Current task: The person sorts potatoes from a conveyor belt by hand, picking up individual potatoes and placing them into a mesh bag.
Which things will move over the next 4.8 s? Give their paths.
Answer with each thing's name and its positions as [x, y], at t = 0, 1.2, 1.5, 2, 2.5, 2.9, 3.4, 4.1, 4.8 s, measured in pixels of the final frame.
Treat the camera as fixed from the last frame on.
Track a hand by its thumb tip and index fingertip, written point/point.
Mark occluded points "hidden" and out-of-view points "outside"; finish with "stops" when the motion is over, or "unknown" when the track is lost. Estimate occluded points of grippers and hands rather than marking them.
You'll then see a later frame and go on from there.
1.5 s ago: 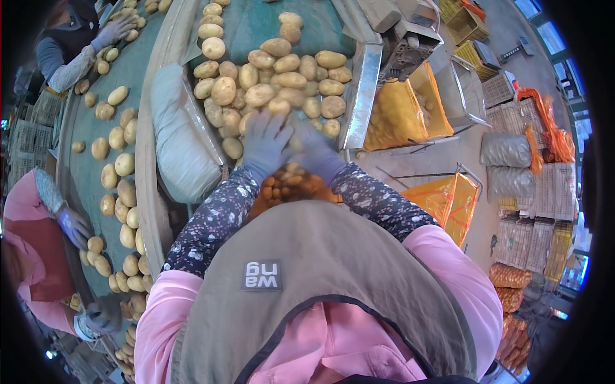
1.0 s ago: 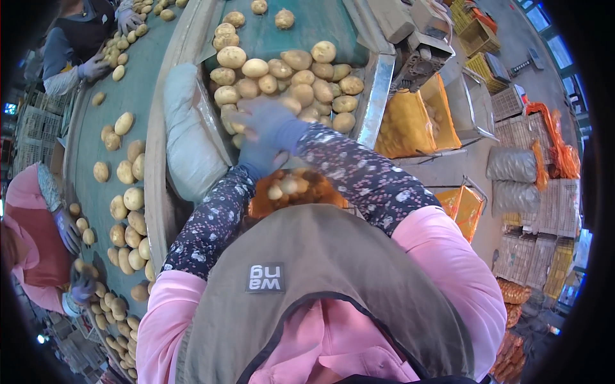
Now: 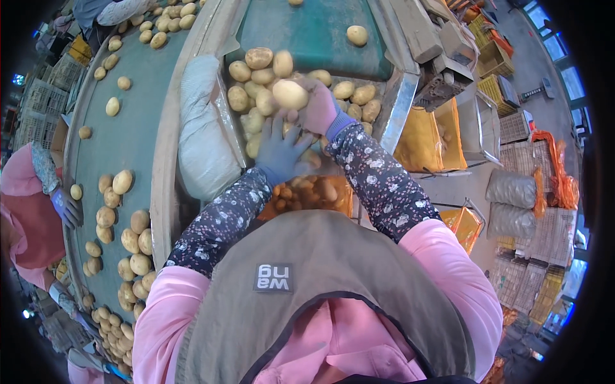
pale oval potato: [290, 94] [524, 120] hidden hidden hidden hidden hidden hidden hidden
smooth oblong potato: hidden hidden hidden hidden hidden hidden hidden [321, 93] [318, 120]
left hand: [311, 166]/[309, 135] [316, 155]/[314, 121] [314, 154]/[312, 119] [300, 166]/[301, 136] [305, 146]/[311, 115] [306, 160]/[315, 134] [301, 167]/[310, 143] [306, 148]/[307, 122] [307, 160]/[314, 143]
right hand: [296, 80]/[282, 85] [520, 117]/[535, 116] [456, 78]/[460, 64] [324, 133]/[325, 109] [317, 116]/[314, 102] [469, 108]/[480, 104] [294, 107]/[289, 90] [332, 75]/[303, 85] [311, 113]/[304, 106]

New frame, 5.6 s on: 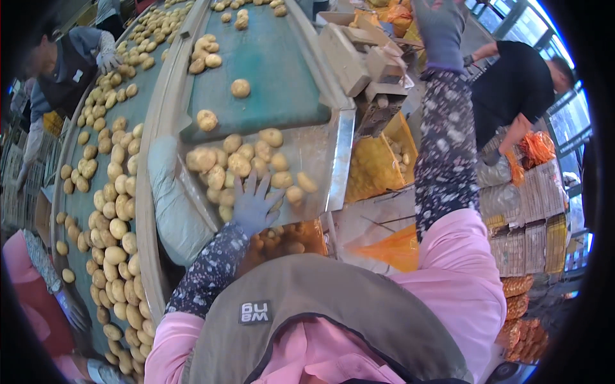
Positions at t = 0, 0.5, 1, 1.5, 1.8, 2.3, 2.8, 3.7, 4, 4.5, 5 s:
large oval yellow potato: hidden hidden hidden [217, 183] [232, 168] [264, 177] hidden hidden hidden hidden hidden
large rough-skinned potato: hidden [203, 163] [203, 163] [203, 163] [203, 163] [203, 163] [203, 163] [226, 139] [413, 99] hidden hidden
slim yellow potato: hidden hidden hidden hidden hidden hidden hidden [273, 128] [273, 128] [292, 146] [281, 129]
left hand: [278, 213]/[283, 190] [275, 214]/[272, 198] [277, 216]/[281, 195] [275, 214]/[266, 209] [271, 220]/[269, 209] [277, 214]/[280, 198] [281, 218]/[288, 198] [289, 206]/[293, 190] [285, 207]/[293, 188] [284, 205]/[292, 182] [283, 206]/[290, 182]
right hand: outside [237, 175]/[231, 158] [254, 145]/[246, 141] [212, 192]/[208, 169] [230, 157]/[214, 154] [258, 167]/[250, 166] outside [225, 154]/[223, 136] [395, 98]/[422, 86] [297, 163]/[298, 150] [292, 124]/[275, 125]

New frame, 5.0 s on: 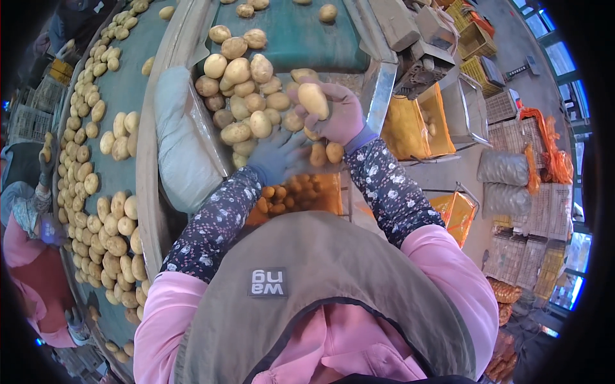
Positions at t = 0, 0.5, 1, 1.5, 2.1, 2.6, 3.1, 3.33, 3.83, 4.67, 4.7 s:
round pale potato: hidden hidden hidden hidden [309, 77] [314, 94] hidden hidden hidden hidden hidden
pale yellow potato: hidden hidden hidden hidden hidden hidden hidden hidden [310, 80] [346, 86] [350, 85]
left hand: [296, 168]/[308, 144] [296, 166]/[309, 144] [306, 149]/[317, 141] [305, 165]/[316, 143] [311, 171]/[317, 153] [306, 167]/[312, 152] [306, 170]/[323, 152] [306, 171]/[321, 154] [306, 166]/[321, 145] [315, 166]/[326, 147] [314, 164]/[326, 143]
right hand: [322, 84]/[302, 81] [230, 76]/[228, 65] [225, 70]/[219, 59] [232, 65]/[226, 60] [332, 66]/[283, 74] [334, 86]/[303, 95] [301, 88]/[304, 73] [296, 97]/[297, 87] [313, 92]/[300, 66] [357, 87]/[333, 83] [355, 89]/[335, 84]

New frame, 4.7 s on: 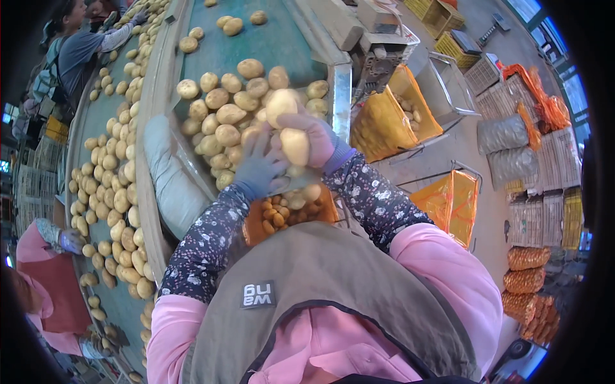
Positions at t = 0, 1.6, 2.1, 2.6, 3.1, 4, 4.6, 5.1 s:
pale yellow potato: [283, 108] [457, 90] hidden hidden hidden hidden hidden hidden
oval cream potato: hidden hidden hidden [282, 125] [282, 128] [504, 8] hidden hidden
left hand: [285, 184]/[291, 163] [278, 183]/[283, 170] [282, 179]/[286, 165] [267, 169]/[267, 144] [260, 163]/[251, 143] [286, 210]/[291, 187] [283, 202]/[284, 174] [278, 195]/[270, 168]
right hand: [285, 110]/[271, 110] [474, 96]/[456, 81] [273, 132]/[268, 108] [280, 118]/[272, 111] [279, 120]/[275, 109] [474, 1]/outside [276, 126]/[269, 108] [267, 138]/[268, 123]

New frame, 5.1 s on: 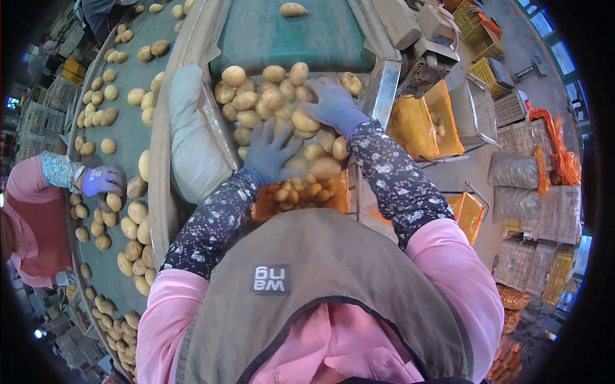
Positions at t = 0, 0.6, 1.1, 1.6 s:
left hand: [300, 172]/[299, 140] [279, 147]/[275, 116] [279, 175]/[291, 157] [276, 175]/[273, 155]
right hand: [304, 106]/[307, 91] [298, 128]/[292, 114] [284, 93]/[281, 85] [212, 116]/[212, 107]

